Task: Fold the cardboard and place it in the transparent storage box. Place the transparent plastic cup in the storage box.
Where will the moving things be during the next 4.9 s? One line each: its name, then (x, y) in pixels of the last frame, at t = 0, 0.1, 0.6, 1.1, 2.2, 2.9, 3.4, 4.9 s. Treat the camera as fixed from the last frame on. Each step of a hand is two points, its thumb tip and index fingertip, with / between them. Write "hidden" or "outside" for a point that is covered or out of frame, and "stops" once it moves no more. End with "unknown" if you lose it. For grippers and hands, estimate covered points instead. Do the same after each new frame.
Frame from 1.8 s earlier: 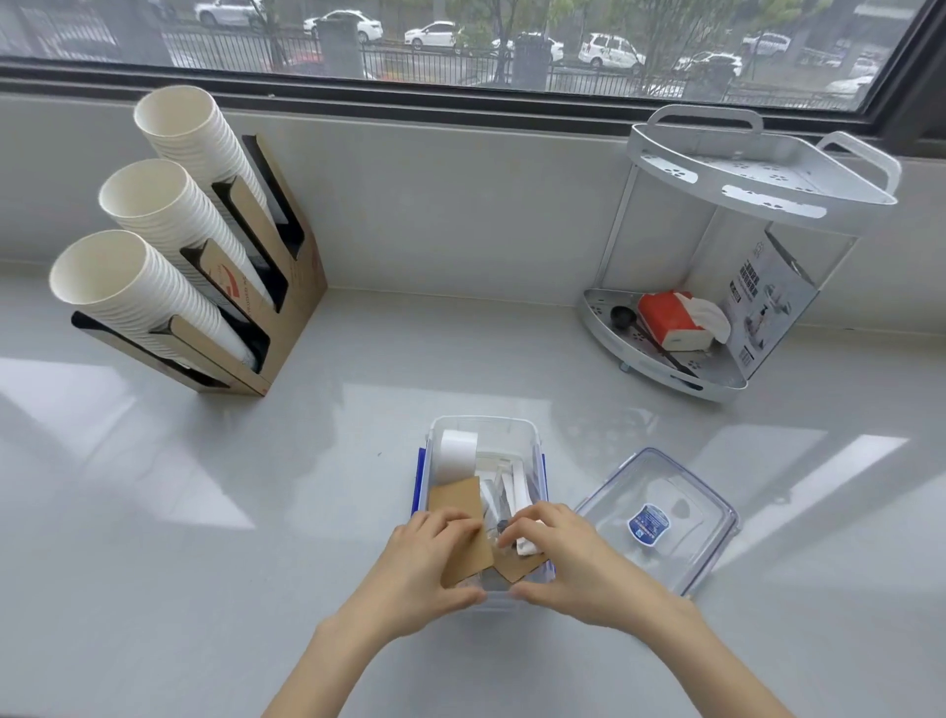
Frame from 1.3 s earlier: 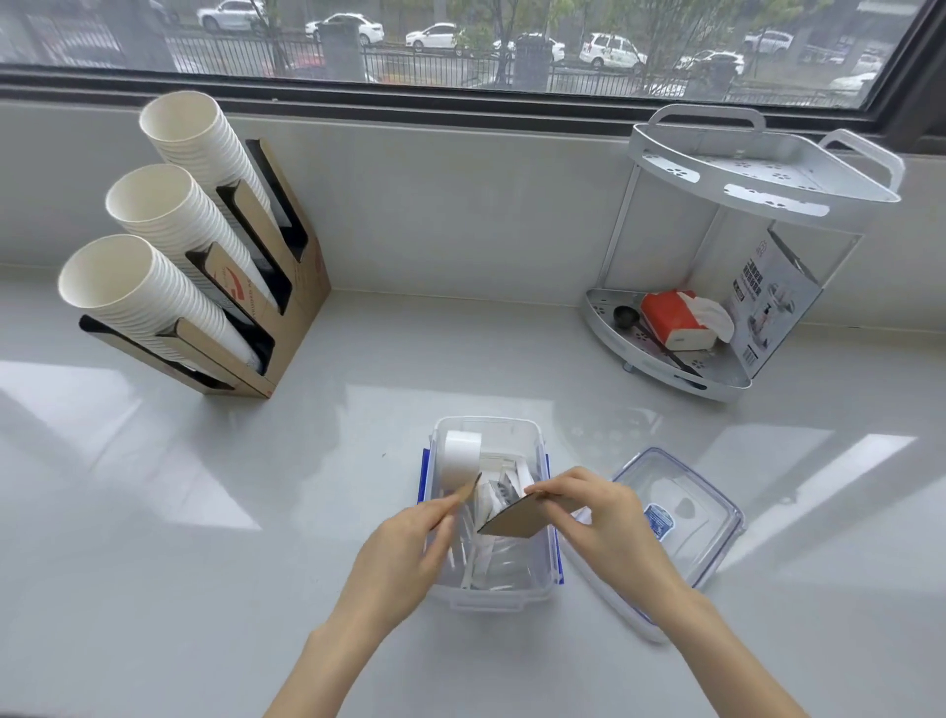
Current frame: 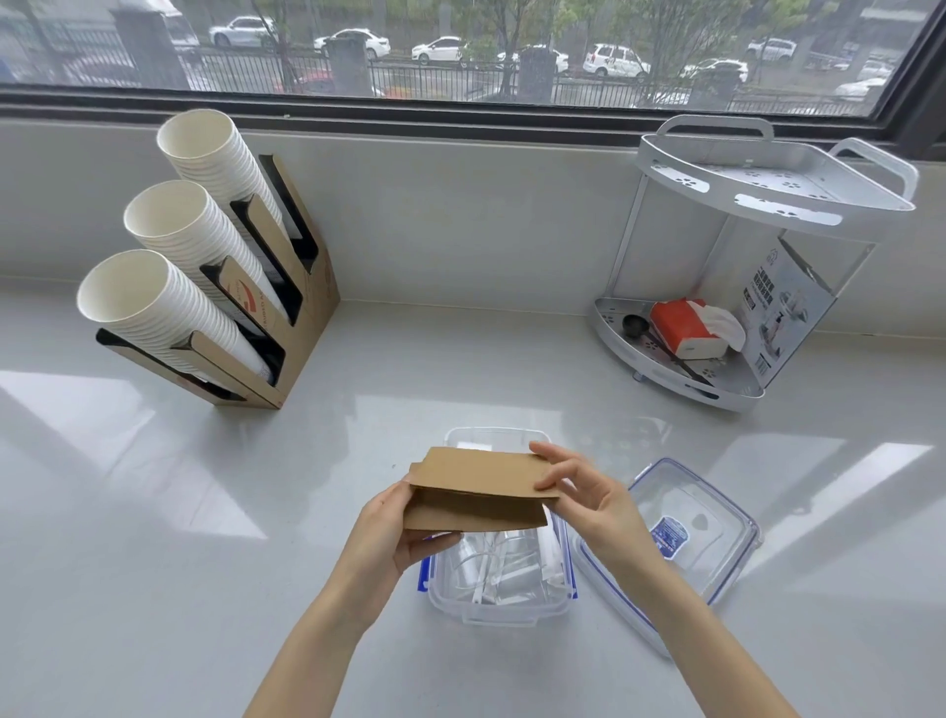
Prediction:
brown cardboard sleeve: (470, 512) (471, 516) (463, 522) (445, 460) (459, 457) (432, 502) (439, 518) (448, 489)
brown cardboard sleeve: (485, 472) (483, 476) (478, 488) (483, 492) (463, 461) (439, 507) (444, 522) (451, 491)
small clear plastic cup: (467, 563) (467, 563) (467, 563) (467, 563) (467, 563) (470, 538) (485, 522) (488, 519)
left hand: (415, 479)/(451, 476) (417, 476)/(450, 476) (450, 490)/(458, 488) (451, 469)/(458, 456) (445, 456)/(456, 450) (428, 505)/(432, 491) (435, 519)/(434, 514) (439, 505)/(438, 450)
right hand: (533, 494)/(534, 496) (538, 503)/(533, 504) (546, 528)/(516, 527) (506, 483)/(494, 452) (486, 453)/(483, 446) (484, 542)/(461, 509) (506, 502)/(499, 496) (506, 502)/(500, 497)

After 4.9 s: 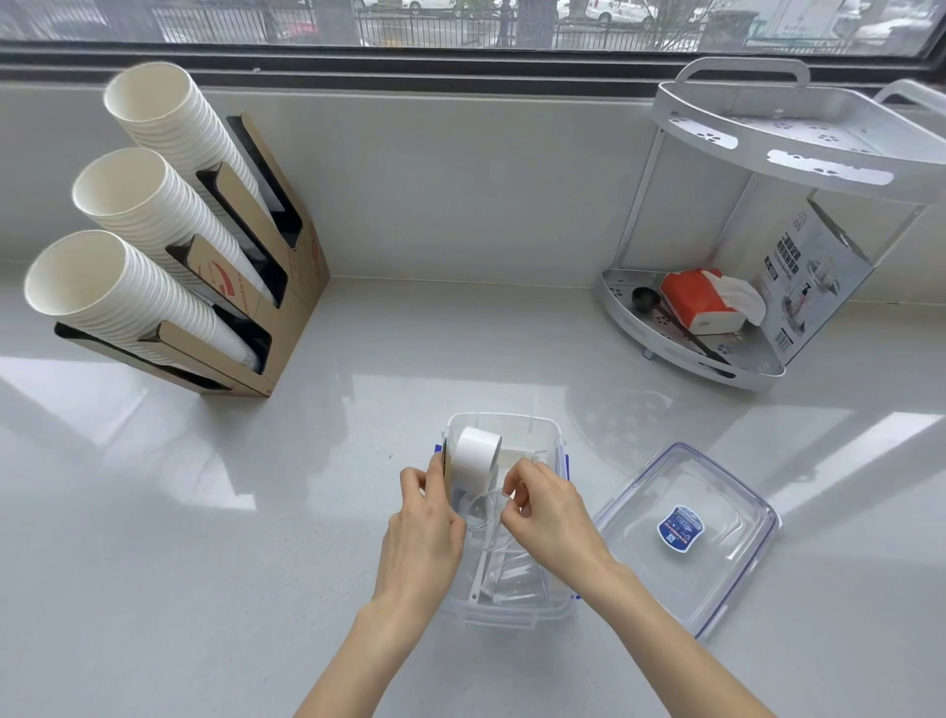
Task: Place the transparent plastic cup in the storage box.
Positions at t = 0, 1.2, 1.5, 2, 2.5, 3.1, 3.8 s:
brown cardboard sleeve: (446, 496) (447, 518) (448, 528) (446, 538) (444, 551) stops
brown cardboard sleeve: (449, 496) (452, 518) (453, 528) (451, 538) (449, 551) stops
small clear plastic cup: (491, 521) (499, 512) (500, 514) (506, 504) (466, 488) (466, 485) (471, 493)
small clear plastic cup: hidden (518, 552) (518, 552) (518, 552) (517, 526) (540, 453) (471, 485)
left hand: (438, 504)/(436, 444) (441, 506)/(450, 466) (445, 505)/(445, 472) (498, 531)/(508, 450) (478, 509)/(457, 447) (477, 507)/(458, 446) (484, 517)/(459, 453)
right hand: (510, 499)/(504, 494) (523, 493)/(516, 487) (523, 494)/(515, 488) (528, 480)/(521, 477) (511, 515)/(504, 485) (566, 434)/(549, 435) (514, 472)/(505, 464)

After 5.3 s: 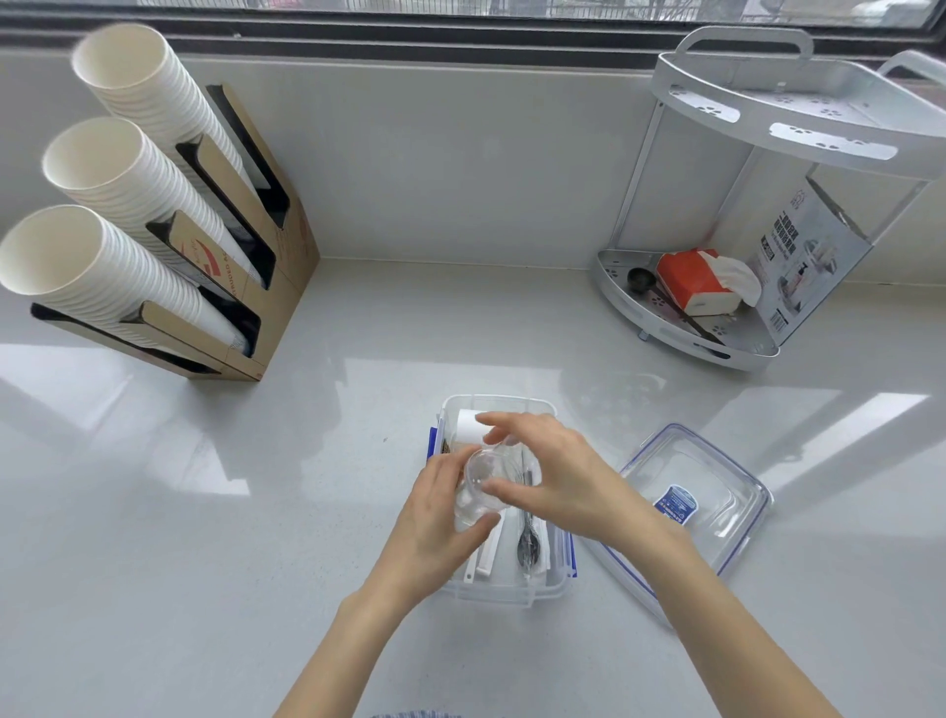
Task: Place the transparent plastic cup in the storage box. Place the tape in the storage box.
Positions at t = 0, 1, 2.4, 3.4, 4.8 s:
small clear plastic cup: (476, 494) (447, 482) (464, 547) (475, 561) (475, 561)
small clear plastic cup: (477, 487) (445, 472) (464, 537) (476, 555) (476, 555)
small clear plastic cup: (485, 472) (444, 461) (465, 527) (477, 549) (477, 549)
white plastic spoon: (473, 560) (476, 549) (518, 524) (522, 535) (522, 535)
left hand: (499, 508)/(488, 442) (466, 481)/(432, 425) (483, 518)/(477, 482) (471, 451)/(470, 398) (527, 482)/(504, 495)
right hand: (479, 478)/(468, 412) (481, 517)/(462, 511) (479, 514)/(469, 510) (481, 458)/(480, 443) (562, 453)/(555, 429)

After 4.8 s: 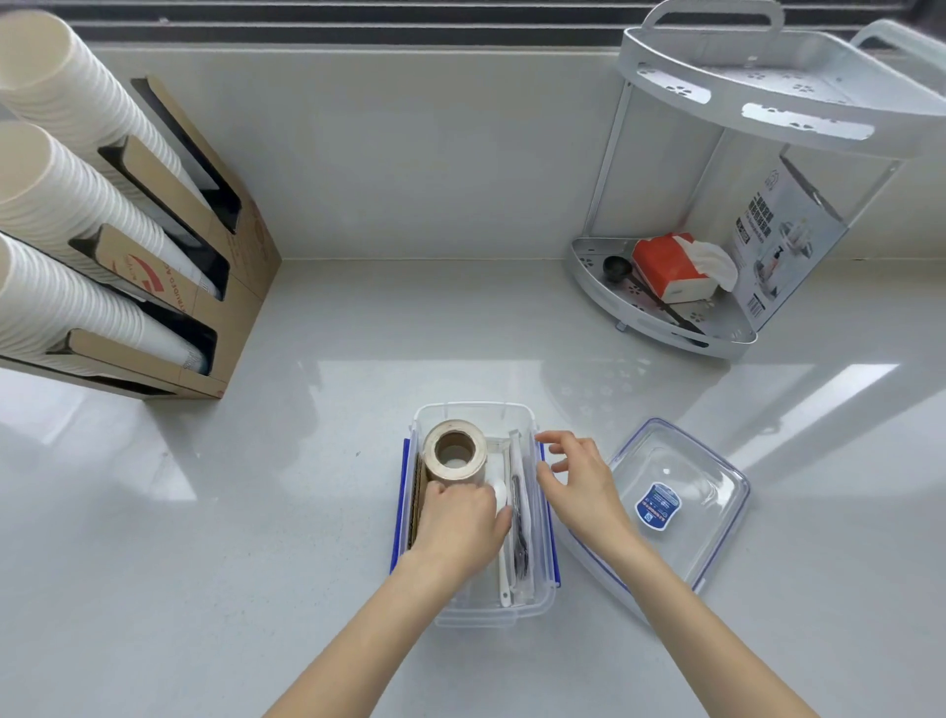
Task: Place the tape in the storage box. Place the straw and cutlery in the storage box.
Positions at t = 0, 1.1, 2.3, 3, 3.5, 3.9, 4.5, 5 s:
paper-wrapped straws: (517, 500) (517, 500) (538, 511) (570, 485) (505, 524) (512, 537) (510, 519) (502, 533)
white plastic spoon: (504, 548) (509, 535) (512, 506) (475, 505) (450, 504) (444, 508) (439, 504) (433, 501)
black plastic spork: (519, 530) (519, 530) (522, 518) (479, 516) (445, 511) (440, 512) (436, 509) (431, 511)
left hand: (505, 494)/(483, 507) (541, 501)/(535, 499) (533, 499)/(557, 484) (490, 499)/(505, 470) (453, 480)/(462, 467) (444, 468)/(455, 456) stops
right hand: (540, 461)/(532, 435) (543, 463)/(537, 447) (518, 428)/(497, 439) (589, 400)/(574, 391) (497, 459)/(486, 437) (502, 480)/(516, 420) (499, 514)/(516, 439) (503, 512)/(488, 478)

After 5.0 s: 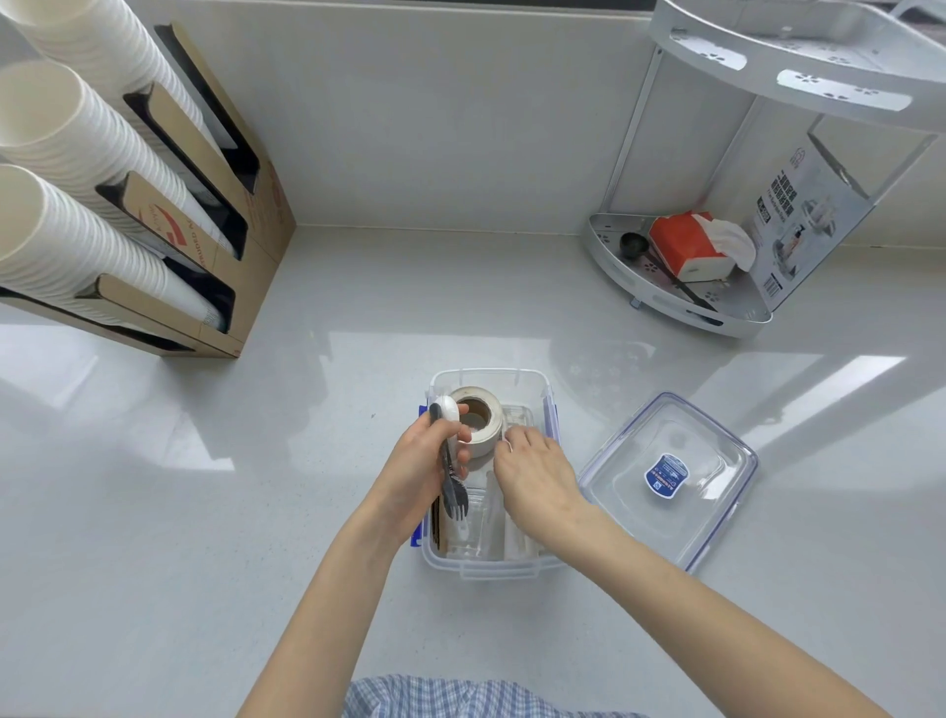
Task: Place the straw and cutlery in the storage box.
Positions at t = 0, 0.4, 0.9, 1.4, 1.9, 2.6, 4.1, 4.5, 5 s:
white plastic spoon: (452, 456) (454, 457) (460, 465) (464, 460) (471, 430) (508, 418) (509, 500) (499, 495) (499, 495)
black plastic spork: (449, 466) (449, 468) (454, 474) (456, 470) (463, 446) hidden (526, 497) (520, 494) (519, 504)
left hand: (462, 425)/(474, 410) (464, 428)/(478, 412) (469, 432)/(484, 423) (466, 423)/(483, 417) (454, 396)/(478, 384) (497, 405)/(530, 381) (483, 474)/(486, 471) stops
right hand: (517, 474)/(503, 441) (515, 493)/(511, 473) (500, 480)/(484, 463) (495, 463)/(472, 454) (490, 450)/(482, 448) (515, 424)/(499, 430) (519, 448)/(519, 447) (509, 446)/(503, 432) (528, 475)/(509, 440)

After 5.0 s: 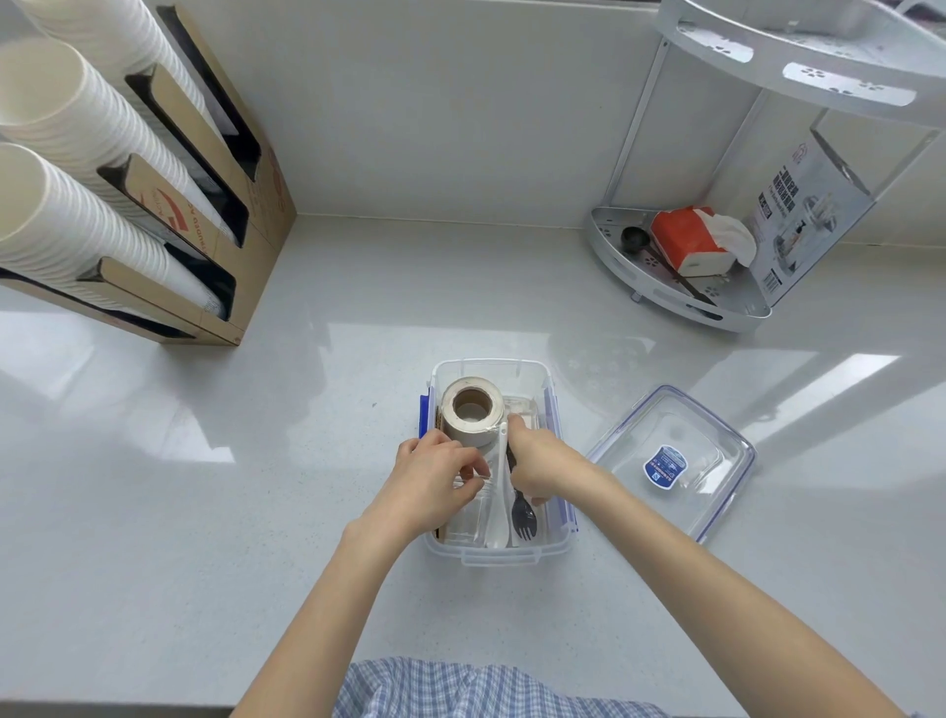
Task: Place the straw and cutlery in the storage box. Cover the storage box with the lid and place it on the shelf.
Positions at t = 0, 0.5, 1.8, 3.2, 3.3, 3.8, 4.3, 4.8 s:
clear lid with blue trim: (665, 469) (665, 469) (673, 474) (517, 439) (506, 445) (498, 454) stops
left hand: (485, 465)/(490, 460) (486, 465)/(490, 461) (641, 484)/(613, 434) (450, 462)/(438, 418) (440, 473)/(429, 429) (444, 485)/(424, 444) (444, 485)/(438, 472) (444, 482)/(437, 469)
right hand: (529, 464)/(510, 430) (530, 459)/(524, 394) (712, 512)/(732, 495) (576, 460)/(579, 414) (566, 467)/(567, 419) (556, 476)/(564, 438) (552, 473)/(559, 455) (551, 478)/(567, 470)

